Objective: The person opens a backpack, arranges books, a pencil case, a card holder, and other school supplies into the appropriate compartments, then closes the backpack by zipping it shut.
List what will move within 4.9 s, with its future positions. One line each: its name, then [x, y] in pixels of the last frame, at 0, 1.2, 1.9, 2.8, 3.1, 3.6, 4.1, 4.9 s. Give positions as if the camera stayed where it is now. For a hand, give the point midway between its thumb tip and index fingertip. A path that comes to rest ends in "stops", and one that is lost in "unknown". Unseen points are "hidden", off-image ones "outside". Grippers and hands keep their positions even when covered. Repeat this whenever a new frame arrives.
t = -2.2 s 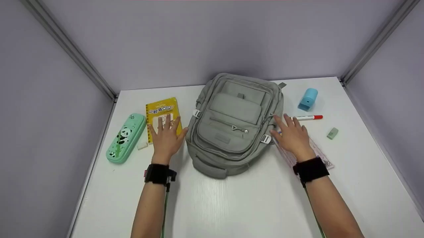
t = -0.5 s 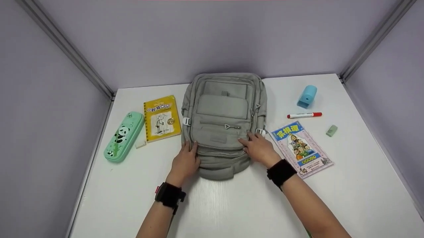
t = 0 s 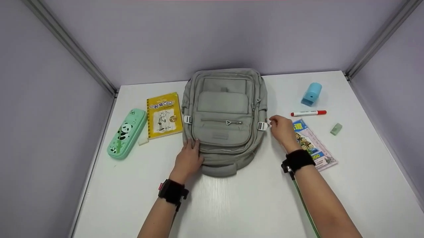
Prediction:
left hand: [199, 147] [221, 157] [227, 153] unknown
right hand: [269, 120] [266, 123] [267, 126] [265, 146] [258, 156] [245, 163] [245, 162] [243, 149]

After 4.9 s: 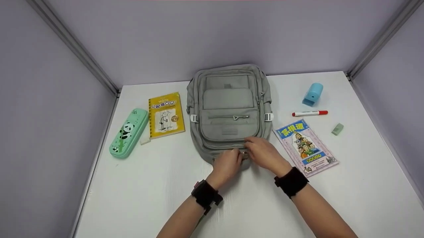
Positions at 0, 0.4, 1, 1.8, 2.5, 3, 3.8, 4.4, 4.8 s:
left hand: [239, 156] [236, 159] [222, 159] [202, 155] [202, 153] [195, 147] [191, 132] [191, 127] [195, 121]
right hand: [244, 149] [243, 154] [247, 152] [252, 152] [236, 154] [239, 151] [241, 149] [241, 149] [241, 145]

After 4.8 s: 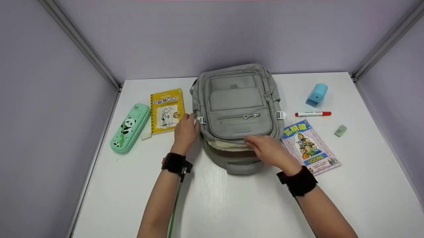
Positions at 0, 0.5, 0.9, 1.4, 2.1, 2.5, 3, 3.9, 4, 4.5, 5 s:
pink and blue illustrated book: [309, 147] [309, 147] [309, 147] [309, 147] [305, 148] [306, 148] [306, 149] [312, 149] [313, 148] [304, 138] [262, 135]
left hand: [197, 118] [230, 136] [227, 139] [219, 128] [209, 107] [209, 107] [208, 104] [206, 103] [206, 103] [205, 97] [207, 95]
right hand: [244, 144] [243, 134] [245, 133] [253, 126] [304, 136] [324, 155] [325, 167] [331, 160] [334, 157] [328, 148] [283, 145]

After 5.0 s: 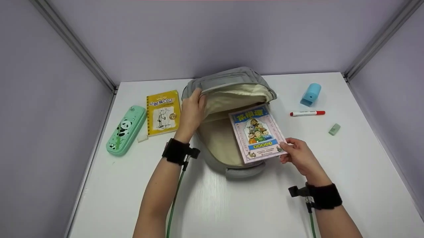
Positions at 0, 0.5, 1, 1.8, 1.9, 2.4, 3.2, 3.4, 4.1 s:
pink and blue illustrated book: [257, 132] [241, 128] [239, 123] [229, 120] [230, 125] stops
left hand: [202, 95] [202, 95] [201, 95] [202, 96] [202, 97] [206, 100] [208, 105] [207, 103] [201, 89]
right hand: [279, 143] [259, 138] [259, 131] [248, 130] [247, 132] [260, 103] [254, 115] [254, 115] [247, 110]

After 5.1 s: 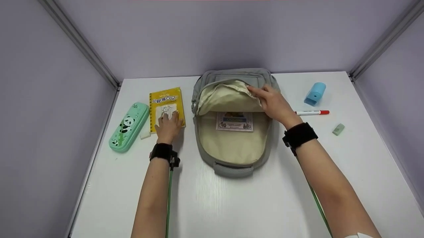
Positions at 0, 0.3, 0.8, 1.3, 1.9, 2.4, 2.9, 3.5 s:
yellow cartoon book: [167, 110] [167, 110] [169, 120] [172, 128] [171, 127] [173, 128] [175, 129] [174, 122]
left hand: [178, 115] [178, 120] [182, 131] [182, 140] [168, 138] [169, 139] [167, 143] [161, 126]
right hand: [251, 91] [251, 93] [250, 96] [250, 98] stops

